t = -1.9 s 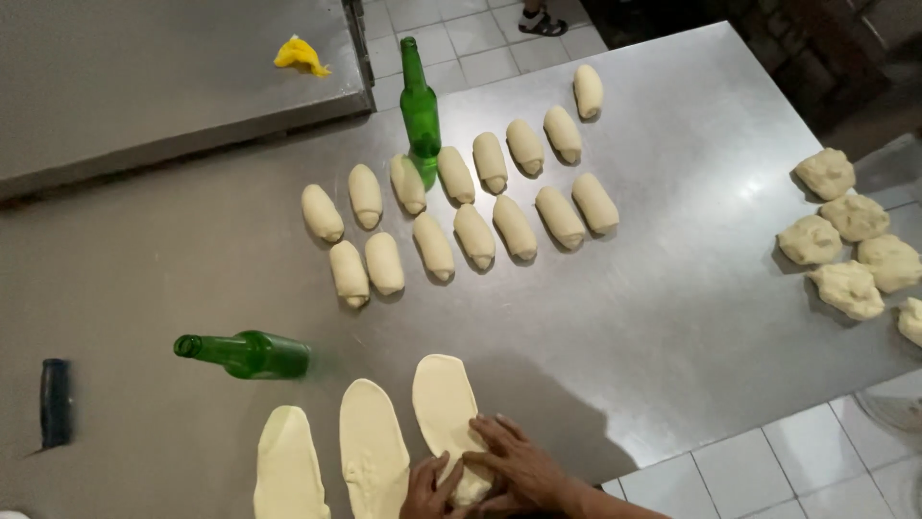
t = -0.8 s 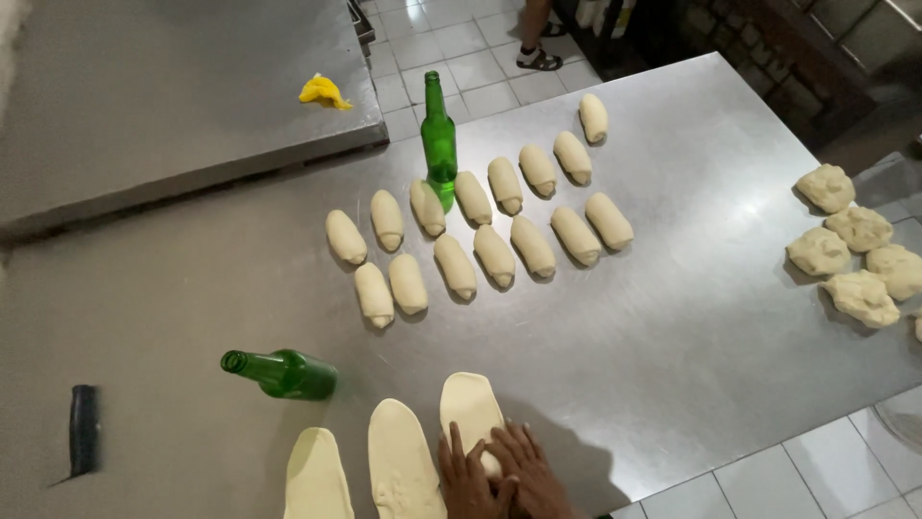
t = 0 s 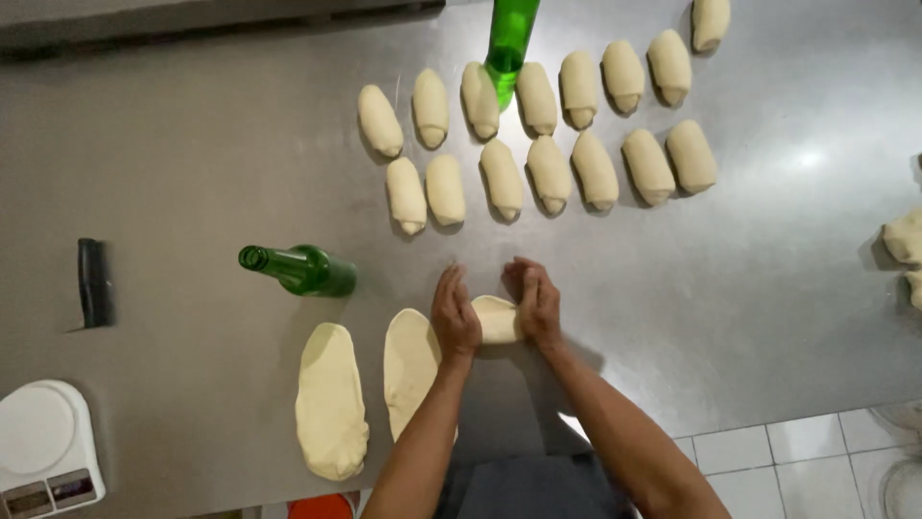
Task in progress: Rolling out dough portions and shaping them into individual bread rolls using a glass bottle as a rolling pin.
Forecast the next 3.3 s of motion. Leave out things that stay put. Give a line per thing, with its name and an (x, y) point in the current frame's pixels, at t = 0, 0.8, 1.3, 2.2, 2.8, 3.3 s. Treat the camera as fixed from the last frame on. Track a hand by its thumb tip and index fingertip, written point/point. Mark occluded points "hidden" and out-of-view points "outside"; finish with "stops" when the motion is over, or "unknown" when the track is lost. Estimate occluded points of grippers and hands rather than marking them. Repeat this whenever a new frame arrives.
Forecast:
dough piece: (494, 320) (450, 318) (683, 163) (746, 172) stops
dough piece: (411, 368) (411, 368) (389, 377) (410, 384) (393, 379) (391, 364)
left hand: (463, 289)/(462, 272) (416, 323)/(423, 312) (386, 414)/(370, 400) (396, 417)/(389, 399) (417, 421)/(400, 396) (412, 413)/(391, 373)
right hand: (524, 284)/(509, 274) (458, 347)/(439, 299) (670, 167)/(693, 146) (443, 456)/(416, 431) (401, 423)/(413, 389) (406, 404)/(410, 369)

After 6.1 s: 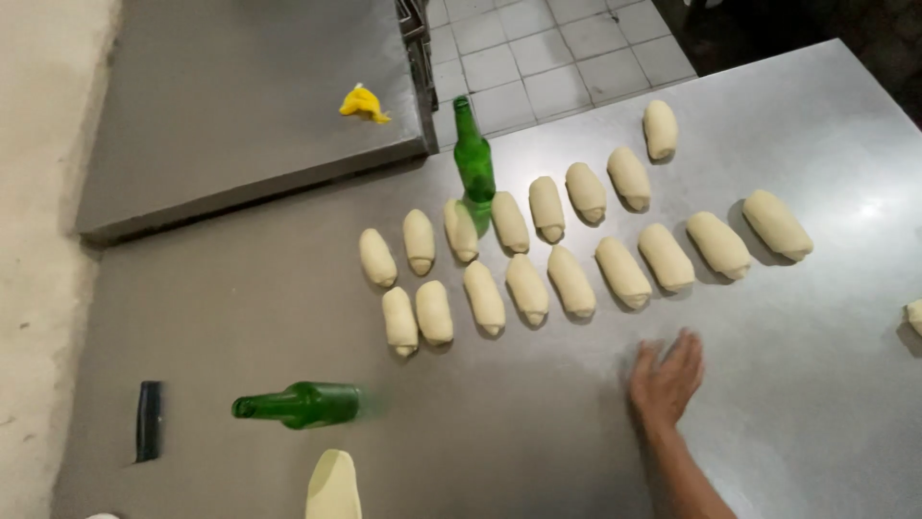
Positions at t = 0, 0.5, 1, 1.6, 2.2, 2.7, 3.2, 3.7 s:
dough piece: (333, 487) (386, 517) outside outside outside (356, 496) (352, 481) (360, 471)
right hand: (645, 344)/(688, 329) outside outside outside outside (389, 458)/(384, 462) (356, 460)/(353, 458) (357, 506)/(348, 475)

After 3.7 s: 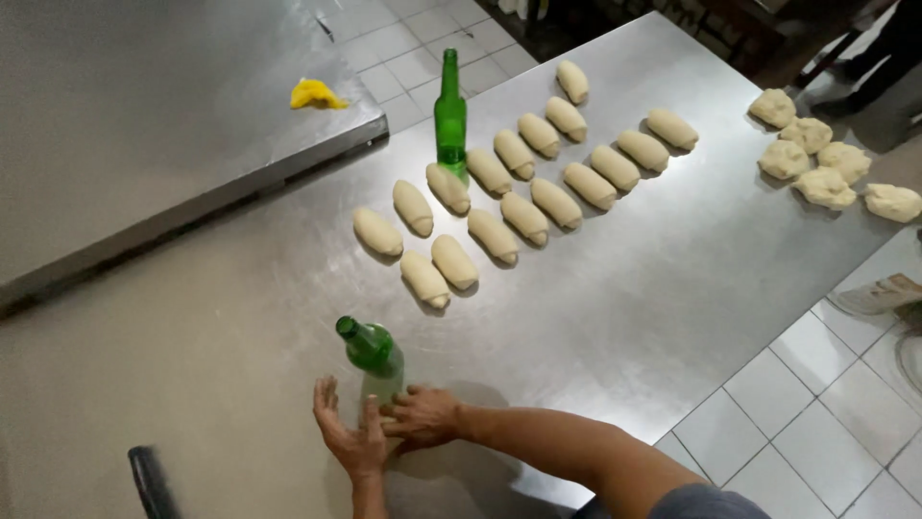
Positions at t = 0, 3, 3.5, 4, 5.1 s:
dough piece: (389, 427) (566, 98) stops
green glass bottle: (372, 349) hidden hidden (464, 409) (516, 394)
dough lump: (824, 187) (824, 187) (794, 174) (720, 265) (475, 405)
right hand: (403, 451)/(383, 427) (677, 139)/(696, 112) (782, 187)/(800, 166) (755, 257)/(709, 242) (522, 426)/(509, 408)

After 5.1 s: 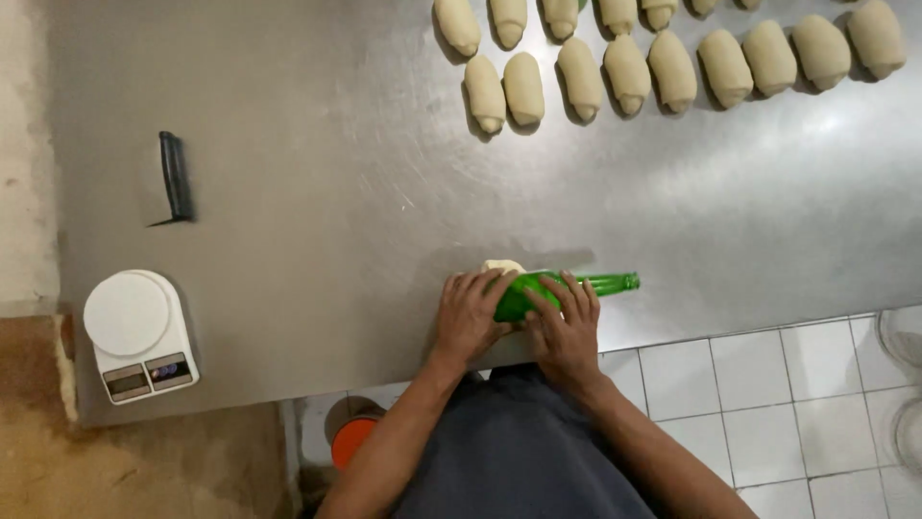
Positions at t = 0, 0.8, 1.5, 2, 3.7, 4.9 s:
green glass bottle: (547, 293) (526, 270) (525, 271) (517, 346) hidden (607, 234)
dough lump: (503, 277) (521, 297) (502, 235) (492, 270) (503, 264) (503, 264)
dough lump: hidden hidden hidden hidden (892, 211) (582, 285)
left hand: (510, 328)/(510, 275) (519, 299)/(498, 267) (507, 251)/(479, 232) (493, 366)/(484, 335) unknown
right hand: (533, 319)/(532, 298) (530, 282)/(522, 265) (524, 269)/(524, 246) (519, 372)/(517, 321) outside/(904, 178) (598, 225)/(594, 216)

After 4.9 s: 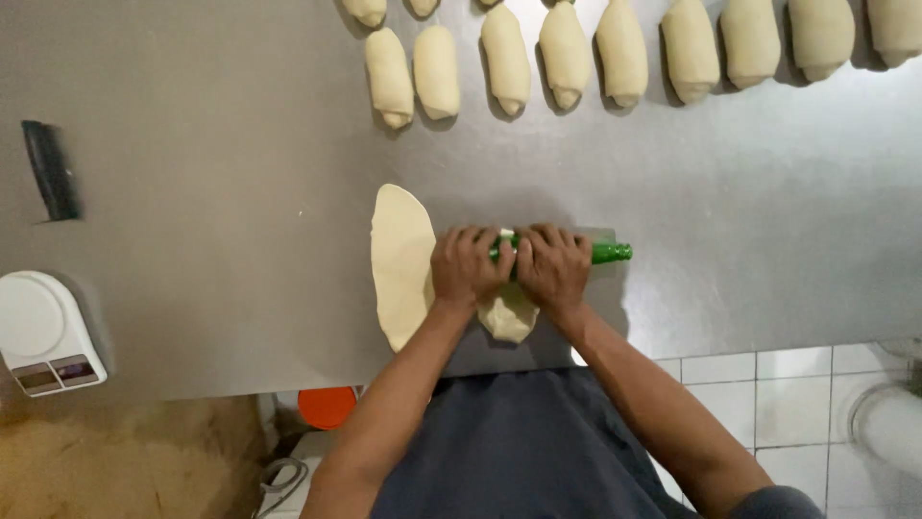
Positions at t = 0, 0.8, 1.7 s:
green glass bottle: (530, 251) (481, 211) (474, 369)
dough lump: (507, 300) (479, 287) (437, 280)
left hand: (502, 242)/(494, 227) (449, 179)/(432, 186) (450, 410)/(462, 343)
right hand: (520, 241)/(519, 230) (473, 191)/(479, 189) (617, 328)/(646, 296)

